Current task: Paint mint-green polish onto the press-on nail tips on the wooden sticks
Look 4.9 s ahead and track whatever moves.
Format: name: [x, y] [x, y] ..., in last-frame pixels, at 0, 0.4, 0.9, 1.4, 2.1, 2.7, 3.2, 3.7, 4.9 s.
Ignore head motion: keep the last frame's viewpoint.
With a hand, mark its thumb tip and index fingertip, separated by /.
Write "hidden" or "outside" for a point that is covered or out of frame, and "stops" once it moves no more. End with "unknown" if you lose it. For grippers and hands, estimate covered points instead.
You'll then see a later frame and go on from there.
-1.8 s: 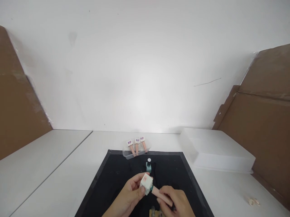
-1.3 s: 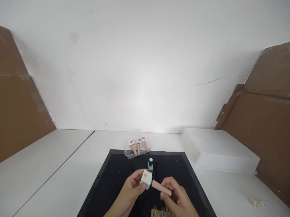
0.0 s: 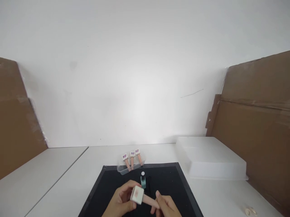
white square polish bottle with pink cap: [142, 198] [121, 159] [122, 162] stops
white square polish bottle with purple label: [133, 154] [133, 154] [133, 154] [133, 154] [153, 174] [141, 192] [140, 188] [138, 193] [133, 188]
pink polish brush cap: [132, 163] [132, 163] [132, 163] [133, 163] [160, 185] [152, 200] [154, 198] [153, 203] [159, 193]
left hand: [133, 200]/[137, 183] [122, 154]/[119, 150] [123, 154]/[121, 154] [135, 153]/[135, 149] [153, 180]/[154, 172] [143, 204]/[143, 182] [141, 196]/[140, 188] [139, 197]/[137, 192] [129, 182]/[136, 182]
right hand: [154, 189]/[151, 211] [160, 186]/[153, 202] [159, 188]/[154, 201] [159, 188]/[154, 201] [164, 187]/[155, 193] [154, 197]/[151, 210] [151, 202]/[150, 202] [153, 200]/[147, 190] [158, 194]/[152, 190]

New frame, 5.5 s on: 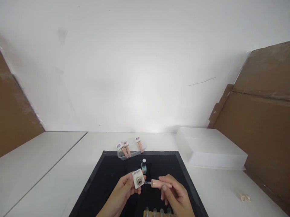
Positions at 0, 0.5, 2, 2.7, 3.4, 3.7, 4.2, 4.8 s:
white square polish bottle with purple label: [138, 178] [137, 178] [133, 175] stops
pink polish brush cap: [160, 184] [161, 183] [169, 176] [172, 170] [168, 174] [159, 178] [154, 183] [157, 180]
wooden stand with clear nail tips: [158, 213] [158, 213] [158, 213] outside [144, 211] [139, 209] [138, 213] [133, 210]
left hand: [135, 174]/[145, 174] [134, 173]/[143, 169] [121, 180]/[129, 163] outside [145, 182]/[150, 192] [146, 184]/[151, 200] [146, 190]/[151, 209] [141, 191]/[147, 197]
right hand: [164, 185]/[157, 180] [164, 184]/[157, 179] [172, 175]/[167, 173] [174, 169]/[170, 168] [167, 172]/[162, 165] [157, 186]/[152, 173] [151, 208]/[149, 178] [153, 206]/[152, 175]

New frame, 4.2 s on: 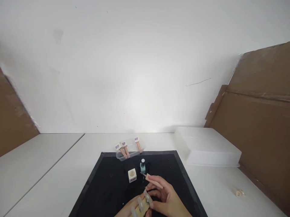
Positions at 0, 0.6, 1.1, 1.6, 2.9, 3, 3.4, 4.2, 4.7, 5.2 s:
pink polish brush cap: [154, 181] [157, 179] [168, 169] [167, 173] [165, 173] [166, 171] [166, 171] [166, 170] [167, 179] [164, 183]
wooden stand with clear nail tips: [138, 210] [133, 209] [147, 181] [152, 204] [153, 207] [153, 208] [154, 211] [154, 210] [158, 214] [157, 214]
left hand: [146, 189]/[151, 208] [140, 190]/[147, 196] [131, 172]/[136, 174] [140, 181]/[140, 188] [144, 184]/[141, 193] [144, 185]/[142, 193] [145, 187]/[142, 195] [145, 186]/[142, 194] [148, 194]/[146, 202] [150, 198]/[146, 204]
right hand: [150, 206]/[148, 177] [153, 204]/[151, 174] [165, 187]/[164, 162] [164, 182]/[162, 168] [160, 187]/[159, 169] [162, 184]/[160, 167] [161, 183]/[159, 166] [162, 187]/[160, 167] [166, 179]/[162, 176] [163, 181]/[161, 182]

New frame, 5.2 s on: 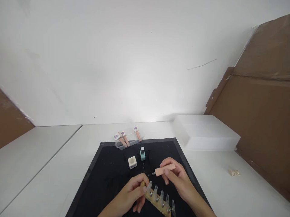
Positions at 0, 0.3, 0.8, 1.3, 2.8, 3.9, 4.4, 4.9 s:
pink polish brush cap: [164, 169] [164, 172] [162, 175] [161, 174] [161, 177] [163, 174] [162, 176] [161, 181]
left hand: [150, 184]/[146, 189] [151, 182]/[147, 188] [150, 182]/[147, 188] [151, 183]/[147, 189] [151, 185]/[147, 191] [150, 190]/[147, 192] [148, 194]/[148, 195] [153, 199]/[149, 201]
right hand: [164, 168]/[161, 169] [165, 169]/[161, 171] [160, 171]/[159, 175] [158, 170]/[158, 174] [157, 177]/[159, 178] [159, 171]/[161, 175] [158, 173]/[160, 178] [158, 179]/[159, 183]

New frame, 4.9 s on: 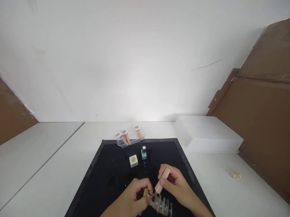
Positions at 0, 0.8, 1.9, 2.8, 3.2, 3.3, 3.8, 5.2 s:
pink polish brush cap: [162, 181] [164, 175] [164, 176] [163, 177] [162, 178] [163, 177] [161, 181] [166, 176]
left hand: [154, 198]/[149, 199] [154, 197]/[149, 198] [149, 198]/[150, 197] [148, 189]/[147, 193] [147, 187]/[147, 192] [147, 187]/[146, 192] [146, 188]/[146, 191] [150, 190]/[146, 194]
right hand: [160, 179]/[160, 183] [161, 169]/[163, 177] [160, 172]/[162, 178] [165, 177]/[160, 175] [161, 178]/[159, 178] [161, 176]/[161, 179] [160, 185]/[157, 181] [165, 173]/[163, 174]

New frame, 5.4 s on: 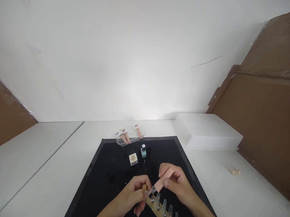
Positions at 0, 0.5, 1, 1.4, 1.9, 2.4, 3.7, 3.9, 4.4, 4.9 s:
pink polish brush cap: [164, 180] [167, 173] [165, 176] [163, 181] [164, 178] [165, 175] [164, 170] [166, 169] [171, 155] [168, 158]
wooden stand with clear nail tips: [159, 209] [160, 210] [160, 211] [161, 211] [163, 214] [162, 211] [159, 206] [157, 205] [159, 178] [157, 179]
left hand: [152, 191]/[148, 193] [153, 196]/[149, 196] [156, 198]/[151, 198] [158, 201]/[152, 199] [160, 205]/[153, 203] [155, 194]/[151, 195] [150, 184]/[146, 190] [148, 183]/[145, 188] [148, 182]/[145, 182] [151, 182]/[149, 178]
right hand: [163, 181]/[160, 179] [163, 168]/[164, 173] [160, 171]/[163, 177] [163, 177]/[160, 182] [159, 171]/[163, 180] [165, 170]/[162, 174] [164, 166]/[161, 169] [167, 165]/[162, 168] [173, 151]/[169, 152] [171, 153]/[167, 155]

